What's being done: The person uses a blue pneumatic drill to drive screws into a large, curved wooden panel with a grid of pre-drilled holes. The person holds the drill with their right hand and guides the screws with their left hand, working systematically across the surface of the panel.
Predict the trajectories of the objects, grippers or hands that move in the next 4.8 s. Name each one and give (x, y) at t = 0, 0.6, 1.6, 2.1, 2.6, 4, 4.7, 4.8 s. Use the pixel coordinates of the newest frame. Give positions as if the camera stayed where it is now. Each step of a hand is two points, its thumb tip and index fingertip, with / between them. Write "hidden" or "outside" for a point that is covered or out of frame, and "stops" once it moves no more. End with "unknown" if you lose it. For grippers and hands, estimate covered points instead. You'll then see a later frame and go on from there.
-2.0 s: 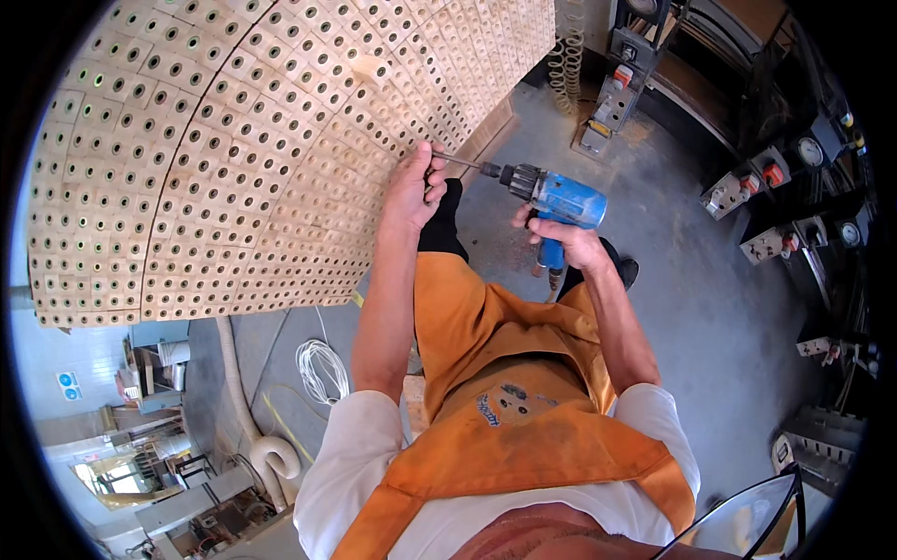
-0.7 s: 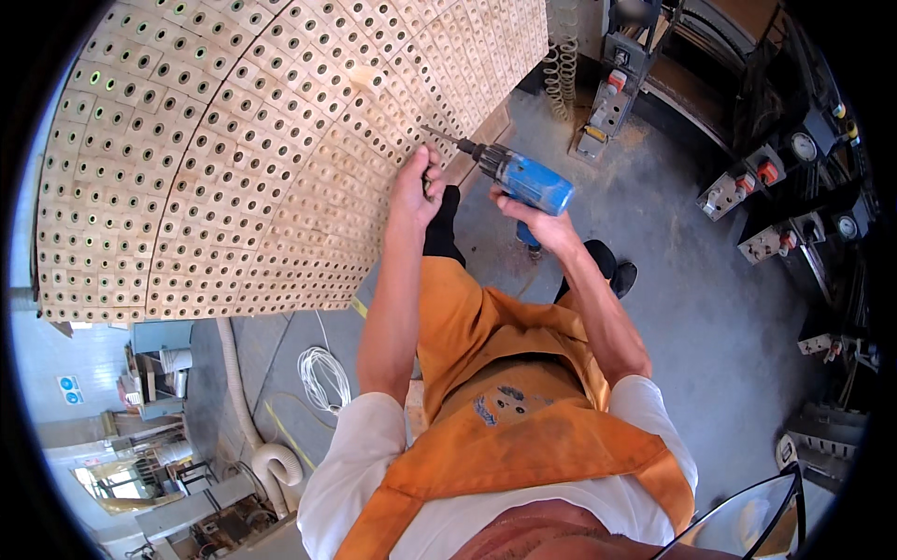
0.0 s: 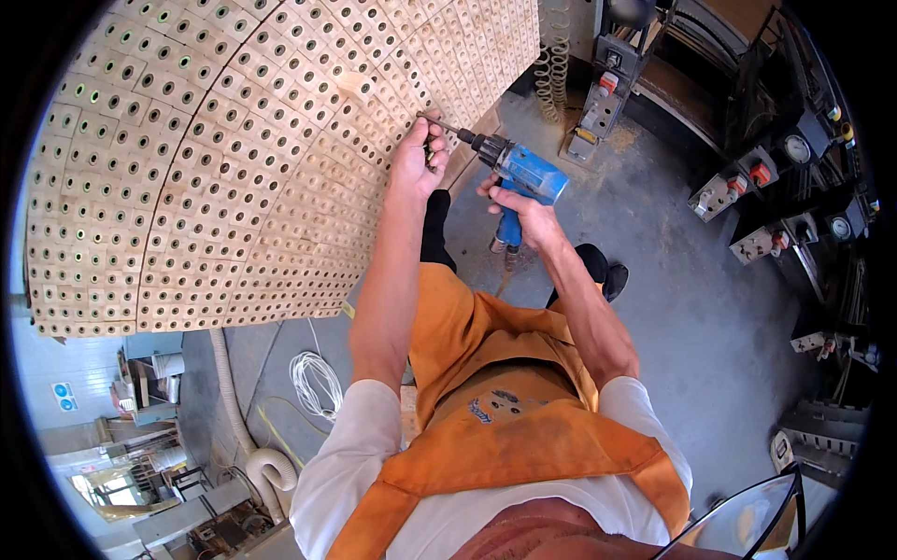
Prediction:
blue pneumatic drill: (521, 172) (516, 165) (548, 181) (513, 158) (517, 153) (509, 165) (544, 204) (542, 205)
handful of small metal screws: (428, 148) (434, 202) (426, 156) (434, 181) (433, 206) (455, 232) (406, 188) (405, 190)
left hand: (421, 118)/(436, 117) (438, 172)/(448, 169) (427, 126)/(442, 130) (435, 153)/(447, 155) (435, 174)/(445, 175) (452, 205)/(464, 210) (410, 154)/(423, 156) (409, 155)/(421, 158)
right hand: (494, 189)/(492, 177) (490, 185)/(487, 174) (524, 201)/(518, 187) (485, 180)/(484, 167) (490, 174)/(489, 164) (481, 188)/(479, 177) (520, 228)/(514, 213) (519, 230)/(512, 214)

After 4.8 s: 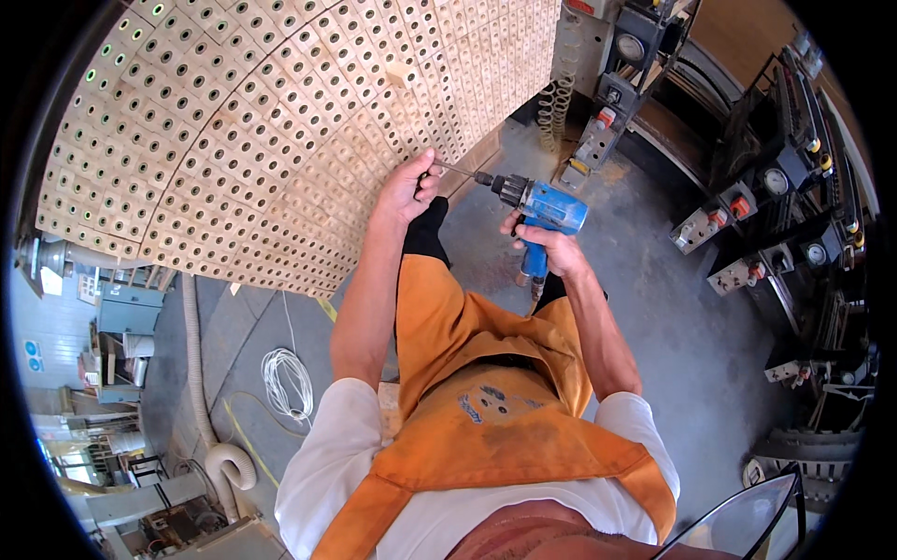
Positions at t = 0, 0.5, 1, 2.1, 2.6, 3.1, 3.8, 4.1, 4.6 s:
blue pneumatic drill: (544, 207) (526, 205) (508, 184) (519, 211) (495, 189) (502, 198) (518, 210) (506, 184) (494, 180)
handful of small metal screws: (419, 182) (425, 167) (435, 201) (423, 179) (431, 201) (403, 191) (420, 166) (415, 163) (429, 211)
left hand: (429, 151)/(438, 156) (430, 133)/(442, 140) (439, 170)/(451, 175) (421, 147)/(435, 151) (435, 178)/(446, 179) (404, 160)/(416, 160) (413, 133)/(432, 136) (416, 138)/(430, 138) (430, 183)/(442, 186)
right hand: (521, 227)/(516, 213) (499, 222)/(496, 209) (480, 199)/(479, 194) (496, 229)/(494, 217) (471, 210)/(469, 200) (478, 217)/(476, 206) (490, 224)/(487, 212) (475, 203)/(473, 194) (471, 204)/(468, 193)

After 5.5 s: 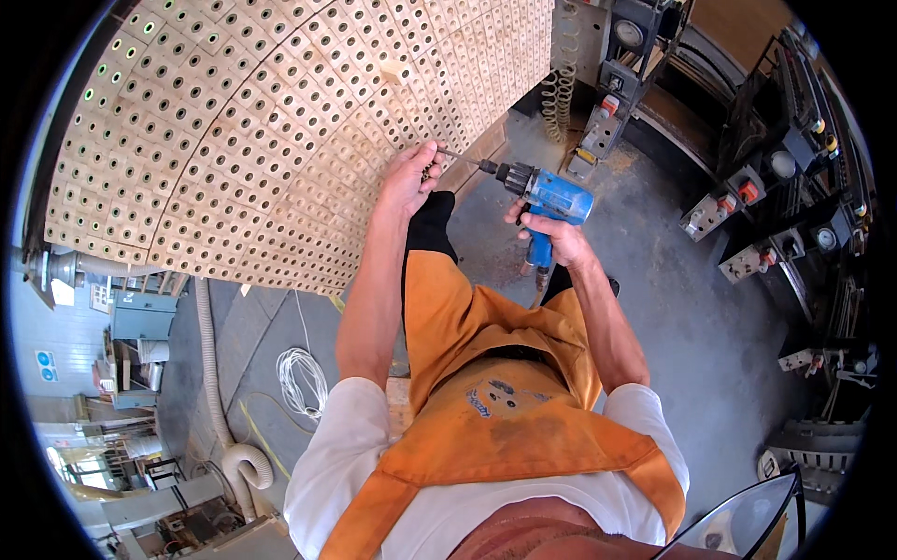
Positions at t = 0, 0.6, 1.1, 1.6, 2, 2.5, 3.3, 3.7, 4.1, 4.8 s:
blue pneumatic drill: (549, 197) (507, 164) (516, 172) (561, 194) (520, 160) (514, 155) (559, 180) (533, 151) stops
handful of small metal screws: (426, 171) (431, 163) (449, 219) (431, 168) (425, 135) (452, 195) (431, 162) (441, 126) (447, 190) (455, 214)
left hand: (432, 140)/(443, 148) (435, 140)/(444, 141) (448, 183)/(459, 194) (438, 138)/(451, 142) (421, 107)/(438, 107) (459, 172)/(471, 174) (435, 126)/(448, 131) (436, 100)/(450, 98) (445, 163)/(457, 164) (462, 189)/(473, 186)
right hand: (524, 216)/(519, 201) (481, 185)/(480, 175) (492, 193)/(491, 181) (534, 213)/(528, 202) (495, 181)/(493, 172) (489, 174)/(487, 167) (535, 200)/(528, 187) (503, 165)/(502, 159) (502, 163)/(503, 155) (508, 167)/(507, 153)

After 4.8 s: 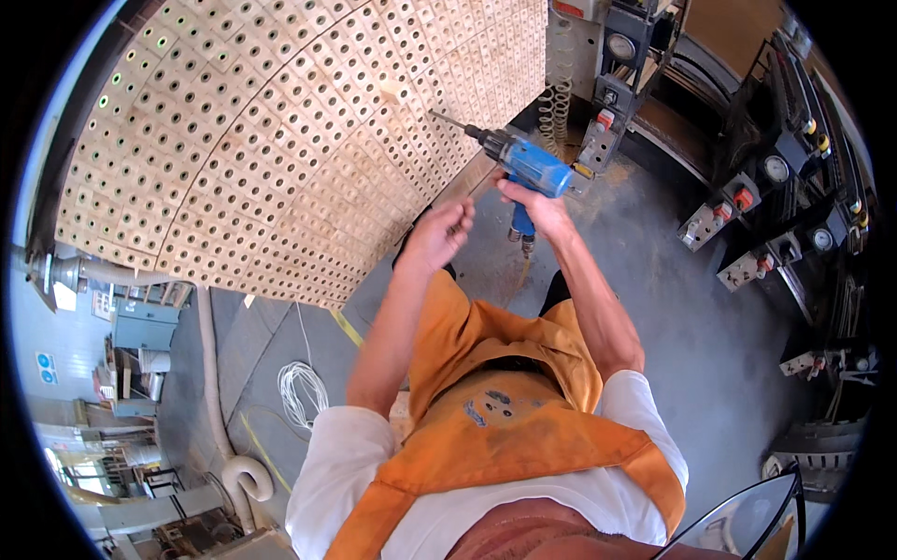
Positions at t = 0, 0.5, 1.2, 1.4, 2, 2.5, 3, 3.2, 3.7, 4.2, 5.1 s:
blue pneumatic drill: (527, 165) (563, 193) (529, 151) (526, 149) (528, 148) (556, 187) (527, 161) (527, 151) (517, 158) stops
handful of small metal screws: (453, 230) (436, 174) (447, 169) (459, 205) (426, 169) (427, 172) (429, 149) (447, 182) (460, 240) (468, 251) (428, 139)
left hand: (459, 205)/(470, 202) (444, 143)/(456, 148) (450, 150)/(463, 149) (464, 181)/(475, 183) (425, 144)/(436, 143) (433, 138)/(447, 144) (423, 125)/(436, 124) (449, 157)/(461, 159) (471, 218)/(481, 221) (473, 230)/(482, 233) (419, 114)/(435, 113)
right hand: (502, 183)/(501, 169) (540, 213)/(535, 199) (500, 170)/(501, 162) (499, 170)/(497, 160) (500, 170)/(499, 159) (532, 208)/(526, 193) (499, 181)/(499, 171) (504, 172)/(501, 161) (488, 178)/(489, 171) (489, 181)/(486, 170) (489, 186)/(486, 171)

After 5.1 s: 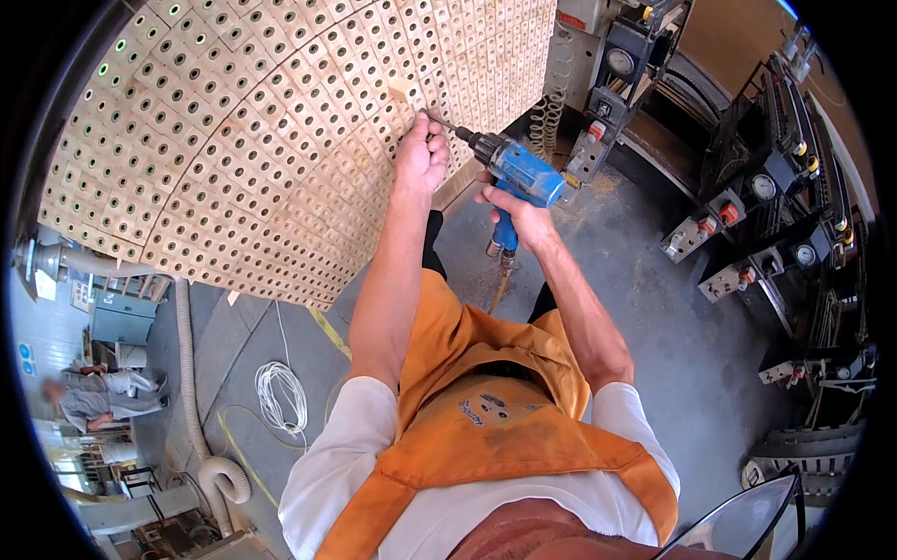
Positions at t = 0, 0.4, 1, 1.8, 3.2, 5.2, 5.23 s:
blue pneumatic drill: (519, 171) (527, 192) (562, 282) (592, 287) (513, 194) (499, 186) (499, 187)
handful of small metal screws: (429, 140) (434, 145) (459, 217) (464, 288) (416, 158) (428, 224) (431, 233)
left hand: (422, 114)/(438, 114) (434, 114)/(447, 115) (463, 184)/(476, 192) (471, 266)/(481, 272) (413, 129)/(430, 121) (435, 200)/(447, 199) (438, 209)/(450, 210)
right hand: (489, 191)/(486, 176) (499, 206)/(496, 189) (537, 295)/(536, 275) (575, 292)/(574, 283) (484, 208)/(482, 200) (471, 207)/(469, 202) (471, 207)/(469, 202)

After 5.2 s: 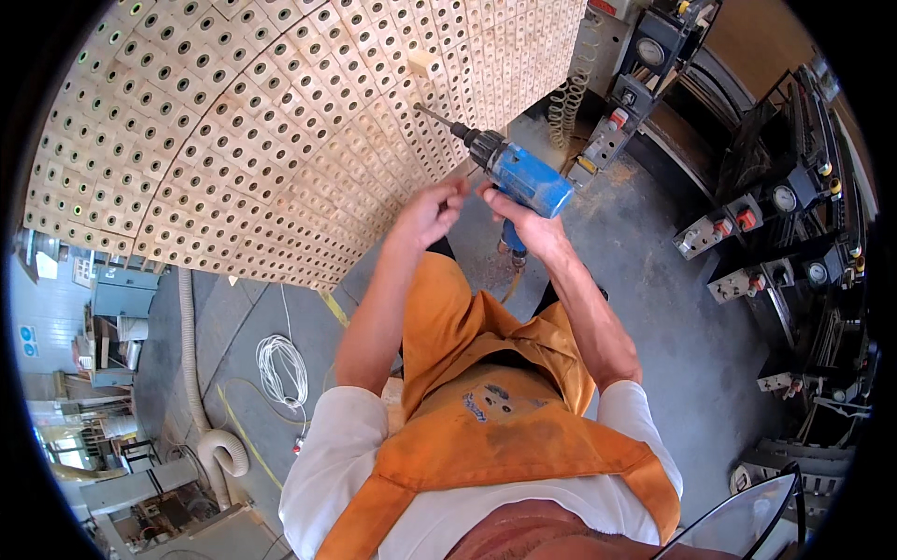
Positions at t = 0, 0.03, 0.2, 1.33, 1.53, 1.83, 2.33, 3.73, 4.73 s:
blue pneumatic drill: (521, 174) (522, 175) (518, 175) (544, 163) (548, 157) (542, 154) (551, 173) (523, 161) (568, 191)
handful of small metal screws: (442, 207) (445, 217) (447, 235) (444, 127) (448, 162) (466, 234) (436, 201) (454, 227) (423, 158)
left hand: (450, 182)/(463, 182) (453, 191)/(466, 193) (453, 210)/(466, 217) (441, 96)/(457, 97) (454, 138)/(464, 144) (475, 213)/(483, 220) (439, 169)/(453, 170) (456, 197)/(470, 208) (430, 116)/(445, 126)
right hand: (491, 194)/(488, 189) (490, 194)/(488, 188) (488, 194)/(488, 185) (511, 178)/(511, 168) (515, 174)/(515, 163) (510, 172)/(512, 161) (524, 191)/(522, 175) (492, 184)/(494, 172) (540, 211)/(532, 197)

